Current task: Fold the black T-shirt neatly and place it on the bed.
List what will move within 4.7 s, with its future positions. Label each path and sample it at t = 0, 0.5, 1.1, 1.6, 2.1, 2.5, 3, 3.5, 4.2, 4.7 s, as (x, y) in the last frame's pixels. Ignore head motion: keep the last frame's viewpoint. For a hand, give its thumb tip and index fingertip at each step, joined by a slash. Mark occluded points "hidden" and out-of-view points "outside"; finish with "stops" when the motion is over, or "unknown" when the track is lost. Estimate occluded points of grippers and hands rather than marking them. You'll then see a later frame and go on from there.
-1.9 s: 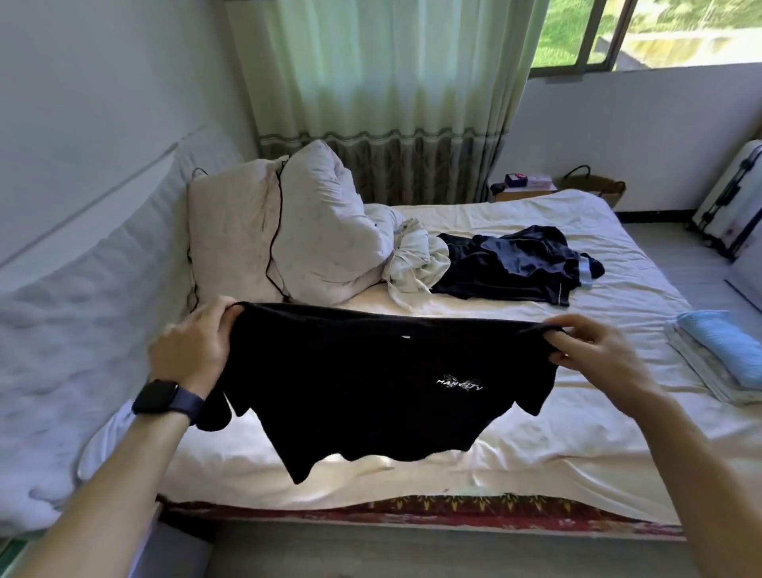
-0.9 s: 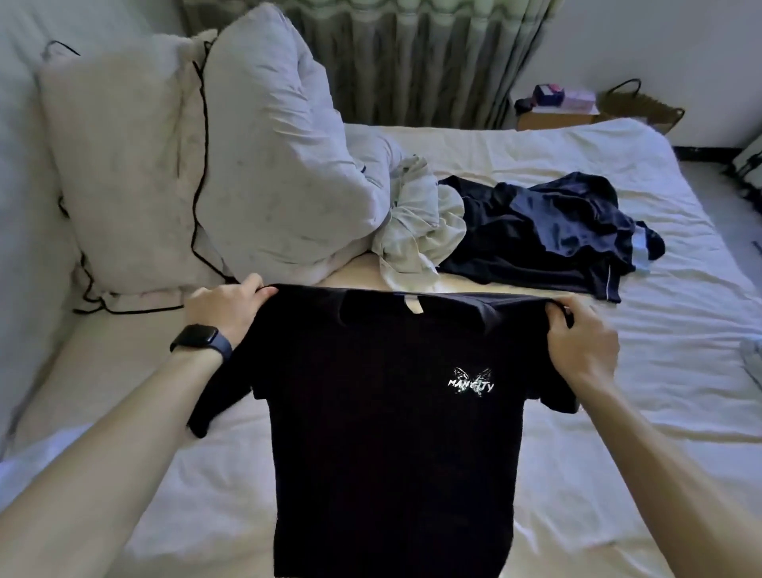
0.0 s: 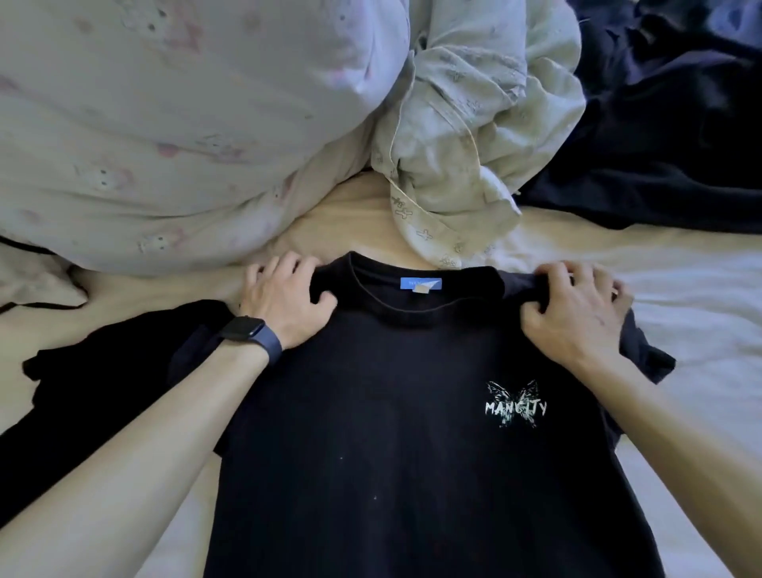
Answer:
black T-shirt with butterfly print: (417, 441) (426, 479) (427, 531) outside outside outside outside outside outside outside
left hand: (327, 289)/(317, 270) (376, 356)/(362, 304) outside outside outside outside outside outside outside/(441, 543) (578, 368)/(563, 323)
right hand: (534, 304)/(539, 281) (481, 358)/(504, 320) outside outside outside outside outside outside outside/(698, 551) (754, 401)/(742, 418)

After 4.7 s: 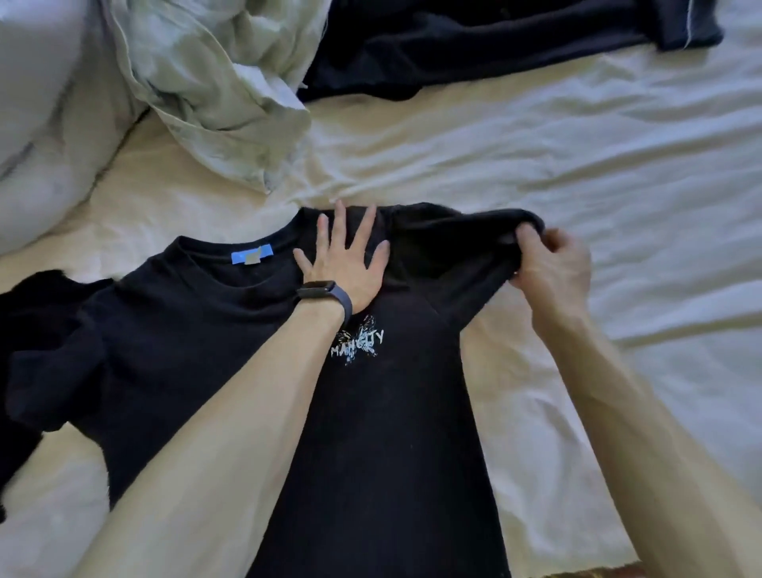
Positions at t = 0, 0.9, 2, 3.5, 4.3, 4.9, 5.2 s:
black T-shirt with butterfly print: (310, 423) (367, 403) (305, 438) (288, 420) (241, 436) (80, 497) (69, 510)
left hand: (385, 245)/(372, 207) (533, 228)/(526, 207) (267, 322)/(275, 291) (385, 381)/(344, 332) (87, 409)/(64, 407) (66, 433)/(43, 435) (21, 425)/(23, 424)
right hand: (514, 231)/(507, 249) (568, 294)/(564, 311) (395, 379)/(399, 386) (361, 283)/(370, 232) (138, 384)/(126, 318) (7, 357)/(10, 331) (17, 355)/(5, 361)

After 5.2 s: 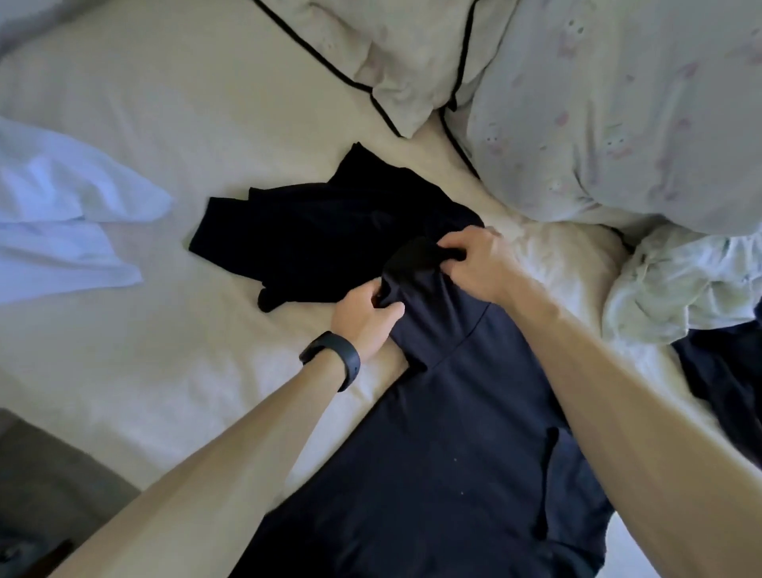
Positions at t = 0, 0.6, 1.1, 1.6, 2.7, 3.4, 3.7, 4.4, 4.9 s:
black T-shirt with butterfly print: (458, 447) (495, 501) (507, 495) (508, 497) (527, 506) (508, 489) (508, 489) (488, 517) outside
left hand: (399, 304)/(397, 303) (441, 437)/(481, 388) (407, 385)/(423, 371) (412, 391)/(431, 364) (450, 379)/(432, 369) (491, 396)/(511, 361) (465, 461)/(495, 426) (305, 544)/(278, 505) outside
right hand: (447, 265)/(428, 251) (546, 399)/(552, 377) (510, 302)/(513, 311) (504, 315)/(511, 313) (527, 390)/(540, 394) (480, 460)/(513, 434) (460, 537)/(493, 506) outside outside

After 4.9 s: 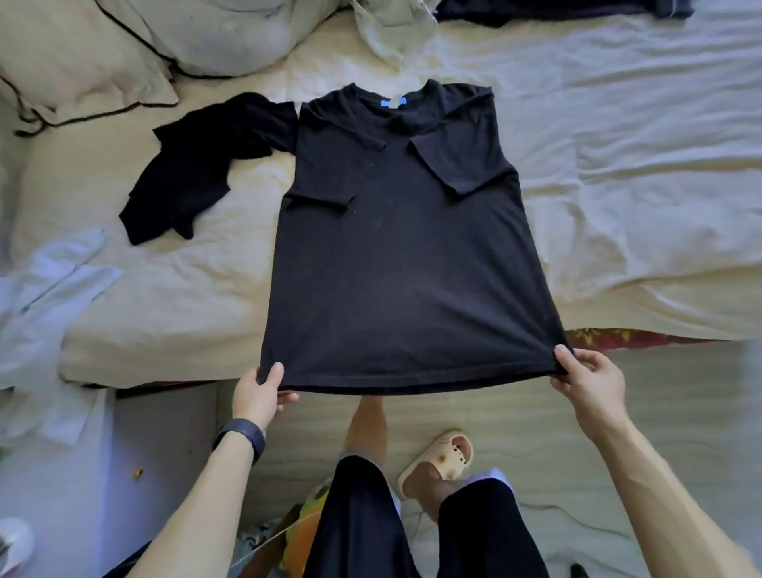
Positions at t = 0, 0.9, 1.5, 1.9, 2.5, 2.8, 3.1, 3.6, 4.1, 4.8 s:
black T-shirt with butterfly print: (405, 244) (407, 229) (407, 220) (409, 191) (412, 198) (411, 190) stops
left hand: (277, 362)/(281, 367) (251, 247)/(254, 256) (295, 178)/(293, 188) (285, 136)/(286, 138) (299, 138)/(292, 146) (292, 207)/(291, 231) (283, 238)/(286, 259) (370, 222)/(353, 199) (355, 176)/(345, 151) (517, 265)/(499, 229)
right hand: (559, 347)/(564, 352) (576, 238)/(580, 235) (520, 165)/(523, 178) (537, 129)/(537, 131) (521, 123)/(524, 131) (513, 206)/(522, 225) (535, 246)/(533, 258) (449, 217)/(466, 202) (463, 174)/(483, 150) (536, 199)/(547, 176)

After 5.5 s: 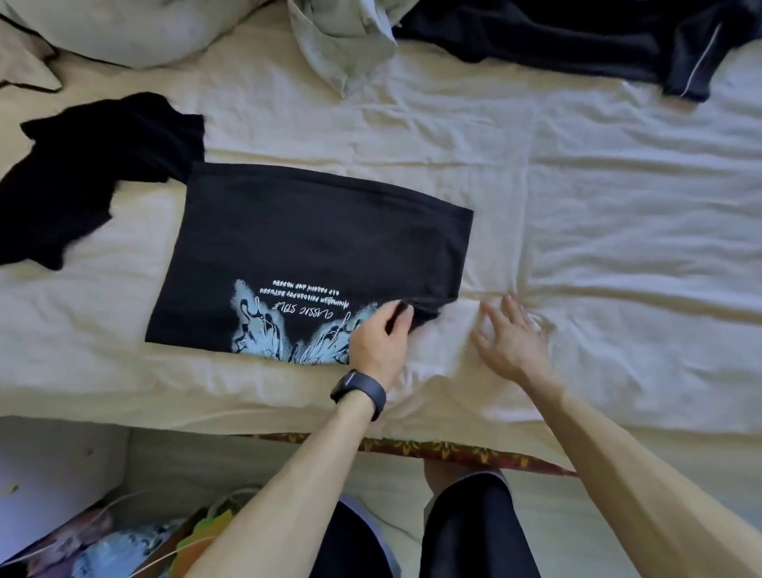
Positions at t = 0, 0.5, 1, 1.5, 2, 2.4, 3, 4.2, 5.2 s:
black T-shirt with butterfly print: (310, 262) (303, 257) (257, 260) (244, 262) (256, 259) (262, 267) (265, 266) (259, 401) (281, 342)
left hand: (405, 306)/(408, 312) (372, 303)/(376, 307) (182, 313)/(187, 314) (163, 329)/(157, 328) (190, 242)/(176, 237) (194, 179)/(187, 190) (190, 183)/(184, 197) (160, 483)/(149, 463) (204, 292)/(202, 308)
right hand: (476, 328)/(486, 304) (429, 243)/(434, 250) (248, 196)/(272, 175) (172, 205)/(203, 193) (273, 291)/(298, 279) (288, 247)/(314, 251) (306, 201)/(327, 211) (304, 507)/(311, 495) (337, 301)/(349, 312)

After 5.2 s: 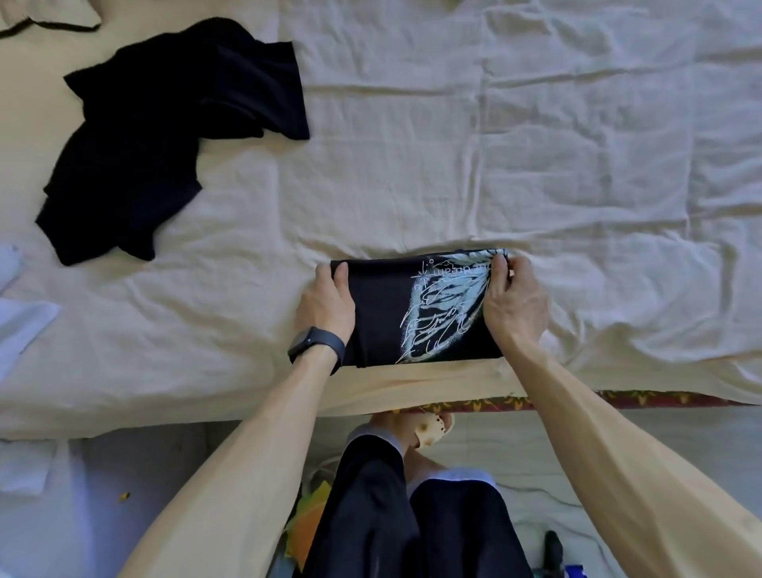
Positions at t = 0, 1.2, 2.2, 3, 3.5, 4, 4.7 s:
black T-shirt with butterfly print: (417, 310) (419, 307) (490, 314) hidden hidden outside outside
left hand: (337, 263)/(331, 282) (368, 310)/(344, 274) (413, 303)/(401, 259) unknown
right hand: (502, 254)/(503, 265) (480, 291)/(500, 262) (574, 325)/(580, 285) unknown

